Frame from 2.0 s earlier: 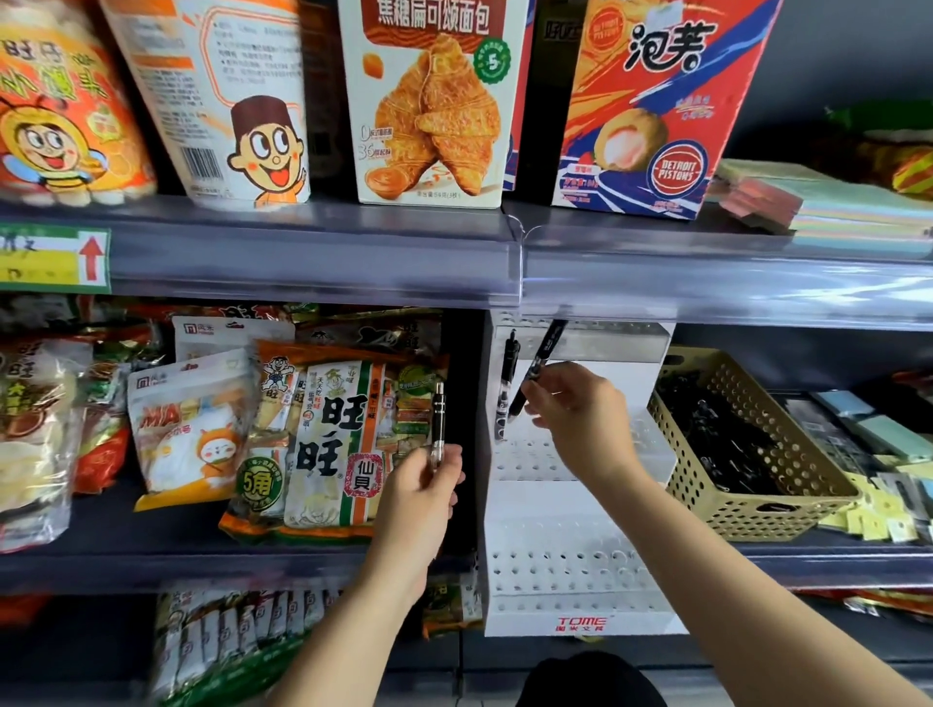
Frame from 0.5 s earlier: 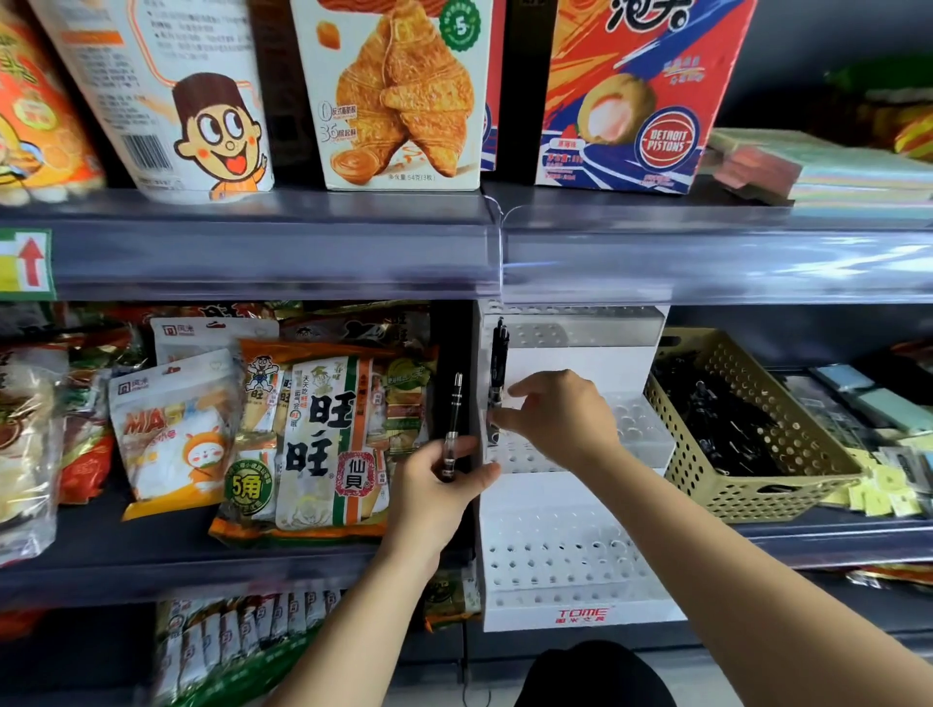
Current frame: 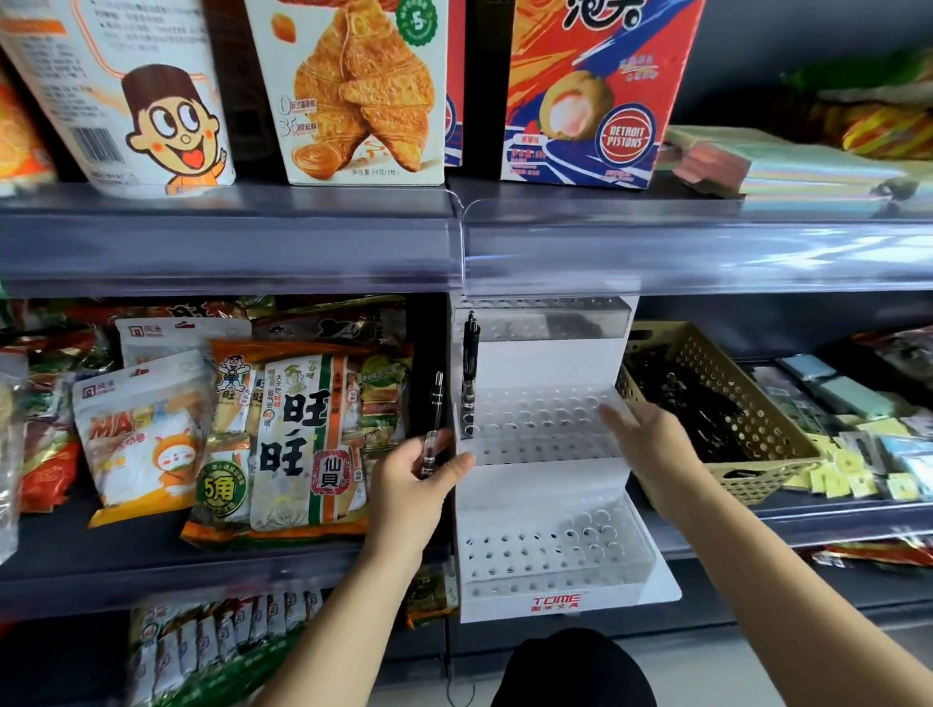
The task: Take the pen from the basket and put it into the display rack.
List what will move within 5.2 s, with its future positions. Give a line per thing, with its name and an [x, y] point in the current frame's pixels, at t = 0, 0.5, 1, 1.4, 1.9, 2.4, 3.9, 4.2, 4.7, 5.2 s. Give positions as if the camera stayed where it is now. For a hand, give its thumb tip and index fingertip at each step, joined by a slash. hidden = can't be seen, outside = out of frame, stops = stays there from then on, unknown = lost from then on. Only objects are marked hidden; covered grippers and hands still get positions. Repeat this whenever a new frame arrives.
black gel pen: [433, 426] [419, 424] [411, 415] [405, 413] [392, 402] [438, 402] [442, 403] [446, 401] [466, 392] hidden
white tiered pen display rack: [545, 459] [529, 458] stops
left hand: [480, 451]/[458, 438] [452, 447]/[443, 444] [432, 424]/[437, 440] [433, 424]/[435, 429] [421, 409]/[428, 414] [436, 430]/[431, 385] [450, 465]/[449, 419] [452, 461]/[441, 419] [612, 474]/[601, 437] [719, 477]/[719, 436]
right hand: [599, 406]/[602, 422] [575, 411]/[584, 414] [433, 354]/[468, 348] [445, 353]/[458, 359] [450, 353]/[469, 349] [461, 396]/[472, 385] [440, 373]/[455, 387] [451, 388]/[468, 383] [651, 383]/[645, 387] [763, 475]/[730, 437]

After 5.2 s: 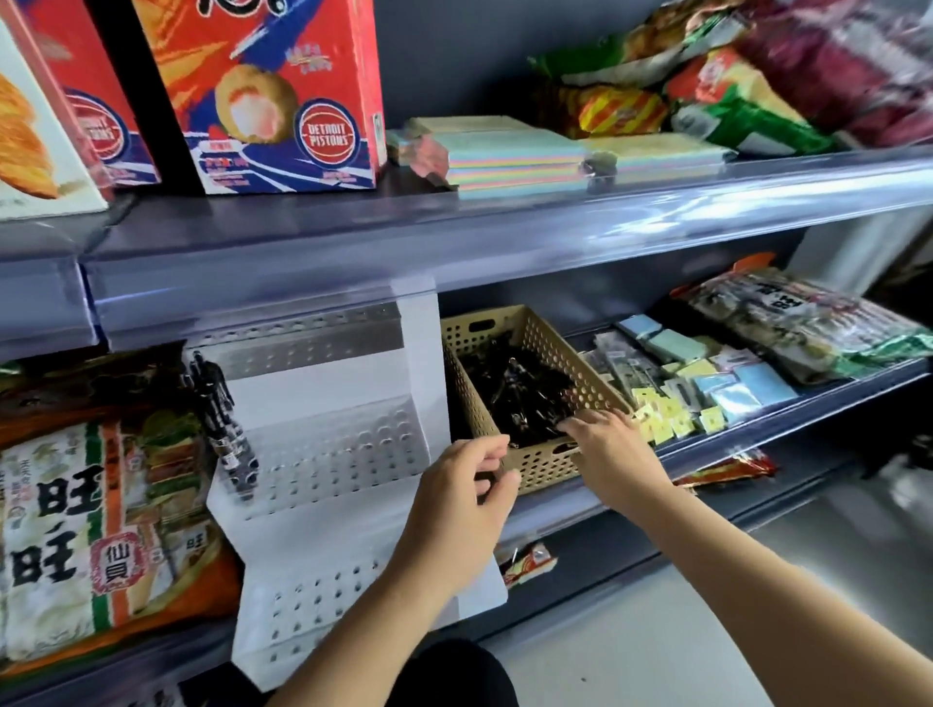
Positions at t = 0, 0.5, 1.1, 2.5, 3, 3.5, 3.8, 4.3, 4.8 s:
bunch of black pens: hidden hidden [529, 397] [555, 379] [545, 403] [564, 411] [605, 432] [621, 436] [595, 460]
left hand: [514, 466]/[513, 424] [519, 432]/[499, 403] [515, 431]/[508, 416] [537, 388]/[550, 407] [503, 353]/[530, 369] [513, 335]/[527, 346] [483, 346]/[499, 346] [609, 381]/[625, 421] [613, 408]/[618, 425]
right hand: [583, 444]/[555, 413] [592, 437]/[586, 456] [521, 407]/[551, 393] [547, 400]/[555, 411] [544, 430]/[544, 436] [563, 440]/[567, 446] [626, 468]/[626, 473] [610, 445]/[611, 455] [574, 461]/[596, 469]

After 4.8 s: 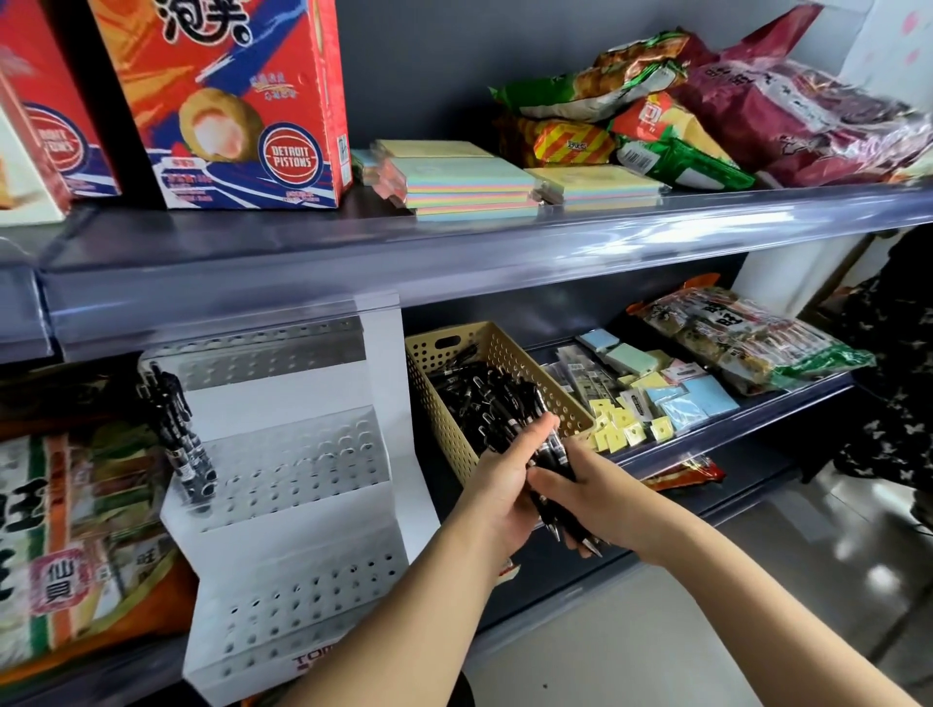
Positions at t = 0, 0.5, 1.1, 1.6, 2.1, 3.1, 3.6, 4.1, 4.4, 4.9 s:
bunch of black pens: [545, 466] [533, 486] [372, 501] [83, 569] [100, 575] [87, 573] [65, 600] [55, 594] [84, 583] [105, 562]
black gel pen: hidden hidden [426, 456] [274, 402] [162, 425] [145, 467] hidden hidden hidden hidden
black gel pen: hidden hidden hidden hidden hidden hidden [88, 545] [235, 413] [209, 388] [178, 403]
left hand: [561, 417]/[569, 433] [538, 406]/[554, 433] [405, 436]/[421, 443] [119, 487]/[134, 520] [126, 508]/[139, 515] [124, 497]/[134, 521] [107, 522]/[138, 534] [90, 508]/[127, 522] [119, 505]/[138, 522] [136, 494]/[145, 508]
right hand: [526, 468]/[546, 475] [528, 470]/[532, 470] [421, 388]/[407, 401] [296, 352]/[289, 361] [153, 390]/[171, 401] [148, 428]/[189, 431] [99, 492]/[99, 516] [248, 369]/[244, 387] [222, 369]/[219, 357] [172, 380]/[184, 381]

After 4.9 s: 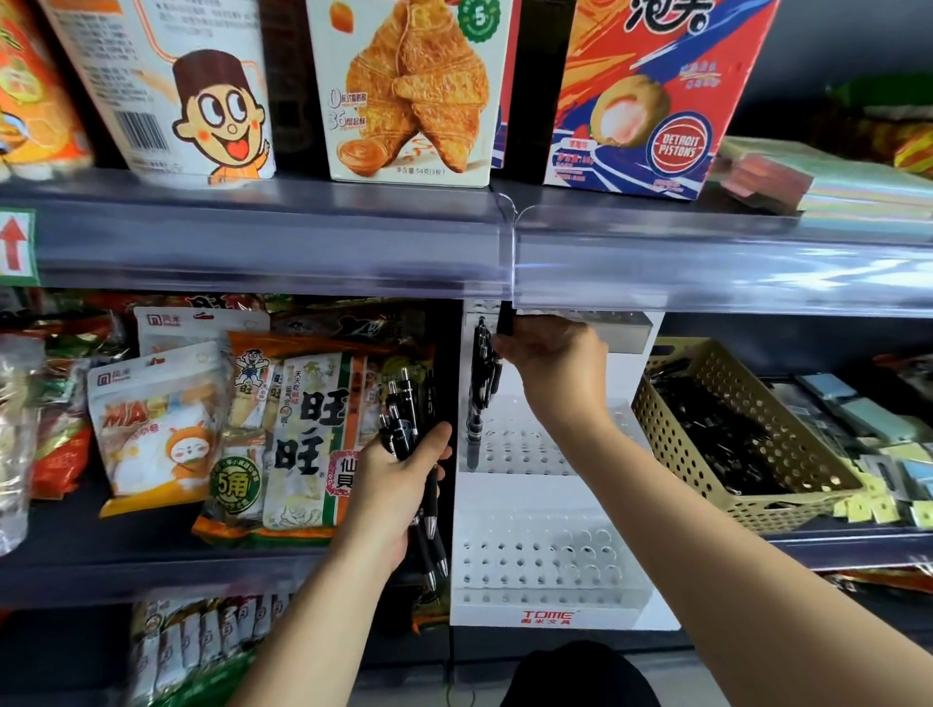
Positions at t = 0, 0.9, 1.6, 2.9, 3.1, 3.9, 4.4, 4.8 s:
bunch of black pens: [417, 474] [420, 475] [419, 484] [424, 481] [424, 480] [451, 498] [460, 508] [405, 504]
black gel pen: [497, 357] [497, 378] [505, 365] hidden hidden hidden hidden hidden
black gel pen: hidden hidden [471, 442] [496, 387] [495, 387] hidden hidden hidden
black gel pen: hidden hidden hidden hidden hidden [470, 471] [497, 469] [561, 365]
left hand: [446, 425]/[445, 439] [458, 427]/[449, 450] [486, 461]/[472, 454] [462, 433]/[463, 440] [462, 433]/[461, 439] [494, 448]/[499, 448] [501, 464]/[508, 453] [444, 447]/[441, 450]
right hand: [493, 336]/[498, 339] [498, 381]/[512, 378] [470, 423]/[481, 444] [504, 361]/[516, 387] [505, 361]/[517, 386] [466, 434]/[470, 456] [494, 432]/[492, 459] [573, 335]/[569, 336]

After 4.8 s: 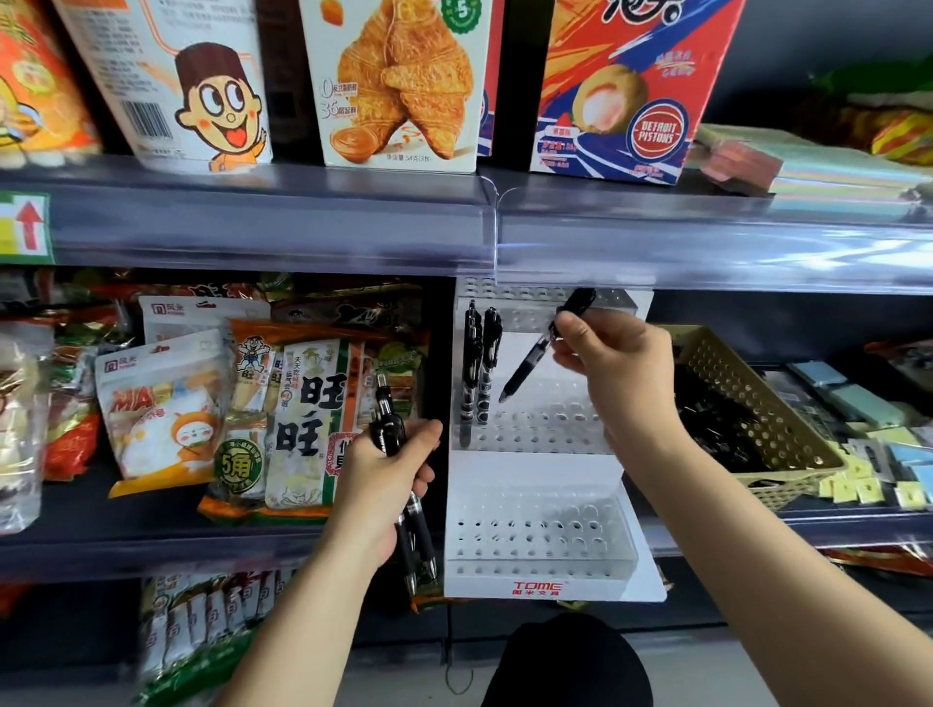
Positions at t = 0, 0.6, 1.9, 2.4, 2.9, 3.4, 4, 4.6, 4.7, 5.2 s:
bunch of black pens: [399, 478] [414, 471] [432, 501] [418, 490] [444, 476] [413, 441] [415, 433] [417, 460] [435, 469] hidden
black gel pen: [547, 344] [497, 358] hidden hidden hidden hidden hidden hidden hidden hidden
black gel pen: hidden hidden [450, 468] [504, 429] [500, 432] [505, 347] [490, 375] [490, 375] hidden hidden
left hand: [437, 424]/[434, 428] [458, 429]/[452, 433] [468, 488]/[474, 478] [472, 444]/[480, 437] [489, 458]/[505, 461] [451, 424]/[441, 404] [452, 422]/[446, 410] [461, 384]/[472, 401] [451, 386]/[493, 381] [458, 395]/[490, 400]
right hand: [558, 315]/[554, 315] [493, 335]/[501, 352] [451, 430]/[449, 430] [512, 373]/[521, 378] [504, 399]/[507, 399] [513, 322]/[517, 318] [491, 370]/[493, 371] [502, 394]/[514, 394] [488, 416]/[491, 416] [534, 392]/[529, 396]

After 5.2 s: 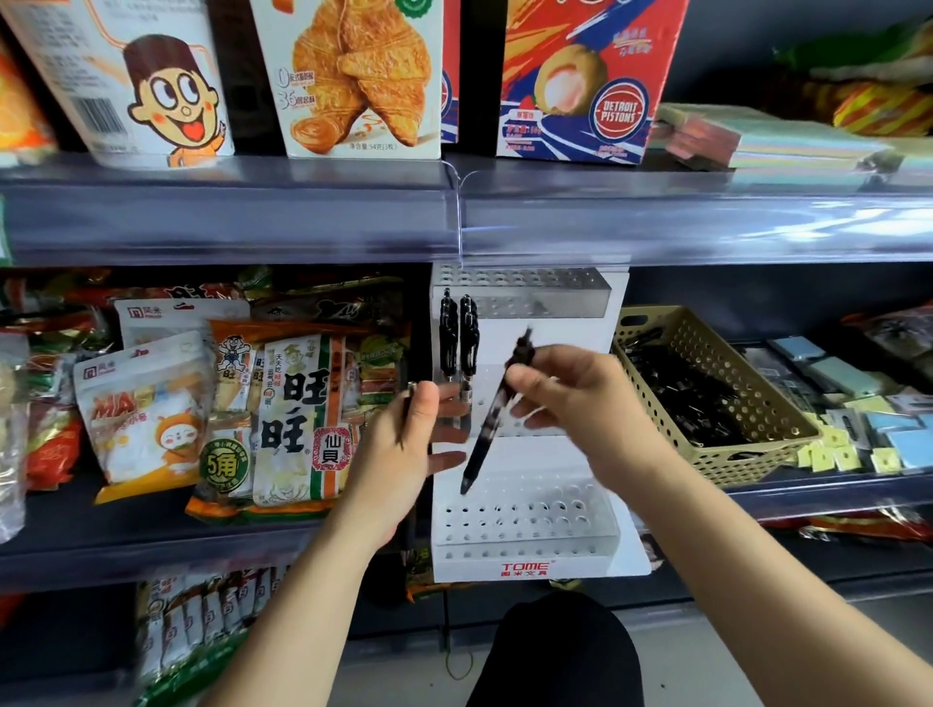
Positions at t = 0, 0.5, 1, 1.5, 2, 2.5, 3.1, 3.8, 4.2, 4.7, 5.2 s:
black gel pen: [496, 413] [520, 319] [487, 325] [484, 345] [482, 337] [482, 337] [482, 337] hidden hidden hidden hidden
black gel pen: [408, 423] [407, 416] [405, 413] [406, 414] [395, 412] [449, 423] [505, 318] [479, 355] [481, 358] [493, 354] hidden
left hand: [433, 381]/[467, 385] [460, 419]/[436, 384] [452, 414]/[435, 382] [449, 413]/[433, 381] [438, 412]/[413, 360] [467, 448]/[449, 377] [453, 426]/[437, 387] [446, 424]/[437, 387] [448, 424]/[431, 386] [572, 433]/[564, 413] [703, 443]/[689, 406]
right hand: [509, 375]/[505, 379] [533, 297]/[533, 314] [496, 291]/[502, 307] [486, 323]/[490, 337] [465, 385]/[462, 398] [457, 412]/[453, 420] [532, 277]/[533, 286] [484, 316]/[494, 331] [494, 340]/[497, 344] [653, 361]/[642, 363] [748, 404]/[740, 399]

